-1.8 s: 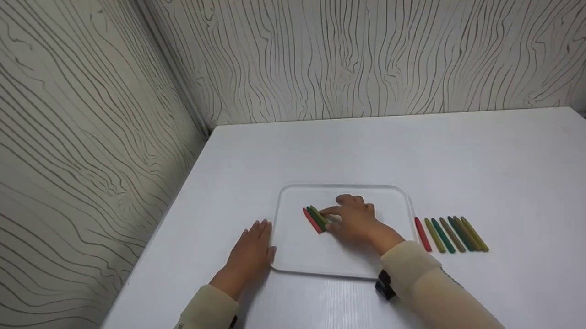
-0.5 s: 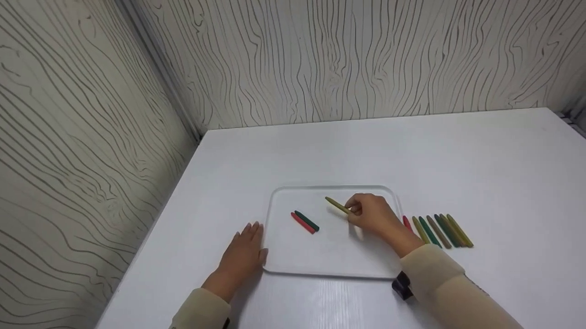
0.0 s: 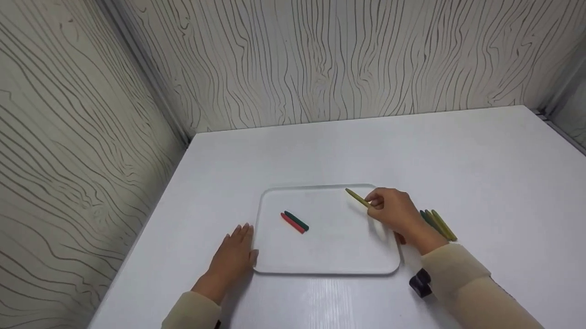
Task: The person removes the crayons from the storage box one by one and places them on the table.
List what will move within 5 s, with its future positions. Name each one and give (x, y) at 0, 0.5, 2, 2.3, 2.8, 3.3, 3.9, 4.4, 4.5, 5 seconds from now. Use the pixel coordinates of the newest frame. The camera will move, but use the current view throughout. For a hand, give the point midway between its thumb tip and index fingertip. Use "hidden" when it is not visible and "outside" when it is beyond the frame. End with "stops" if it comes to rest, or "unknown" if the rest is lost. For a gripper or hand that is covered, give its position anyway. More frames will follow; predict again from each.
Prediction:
yellow crayon: (359, 198) (394, 198) (450, 223) stops
right hand: (376, 213) (410, 214) (465, 240) (464, 239) (458, 221) (430, 202) (376, 193) (339, 197) (332, 198) (312, 207)

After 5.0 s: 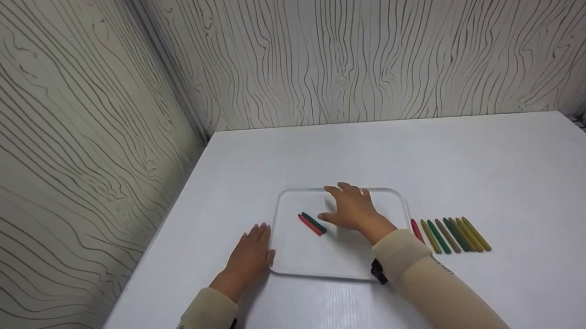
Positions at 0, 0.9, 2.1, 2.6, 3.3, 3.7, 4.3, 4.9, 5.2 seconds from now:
dark green crayon: (314, 222) (313, 222) (318, 218) (325, 211) (363, 198) (398, 200) (450, 212) (482, 226) (484, 233)
right hand: (330, 209) (323, 220) (325, 227) (332, 218) (370, 204) (405, 205) (457, 217) (488, 233) (491, 239)

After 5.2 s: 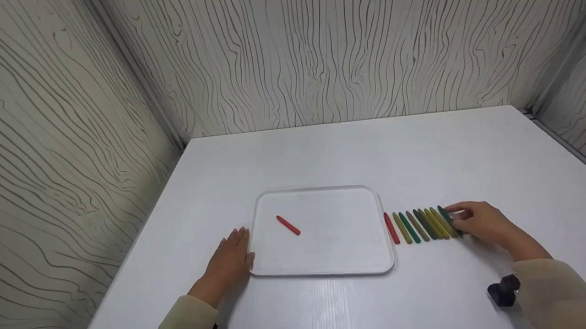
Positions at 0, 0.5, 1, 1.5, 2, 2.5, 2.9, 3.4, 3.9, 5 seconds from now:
red crayon: (288, 225) (288, 225) (288, 225) (288, 225) (288, 225) (288, 225) (288, 225) (288, 225) (288, 224) (293, 209)
right hand: (457, 225) (456, 225) (447, 213) (417, 199) (374, 194) (333, 197) (310, 207) (295, 220) (293, 230) (301, 217)

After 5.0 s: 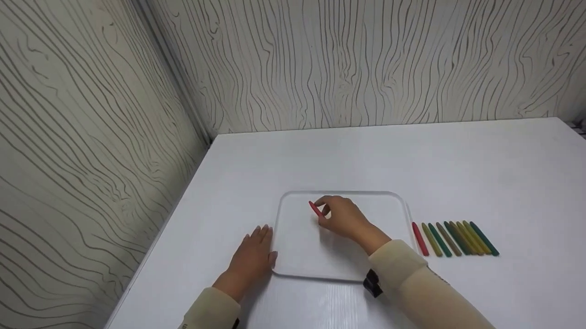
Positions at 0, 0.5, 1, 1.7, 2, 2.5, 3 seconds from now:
red crayon: (318, 212) (350, 203) (403, 203) (463, 212) (480, 219) (487, 228) hidden
right hand: (325, 221) (356, 211) (409, 210) (468, 222) (486, 229) (493, 239) unknown

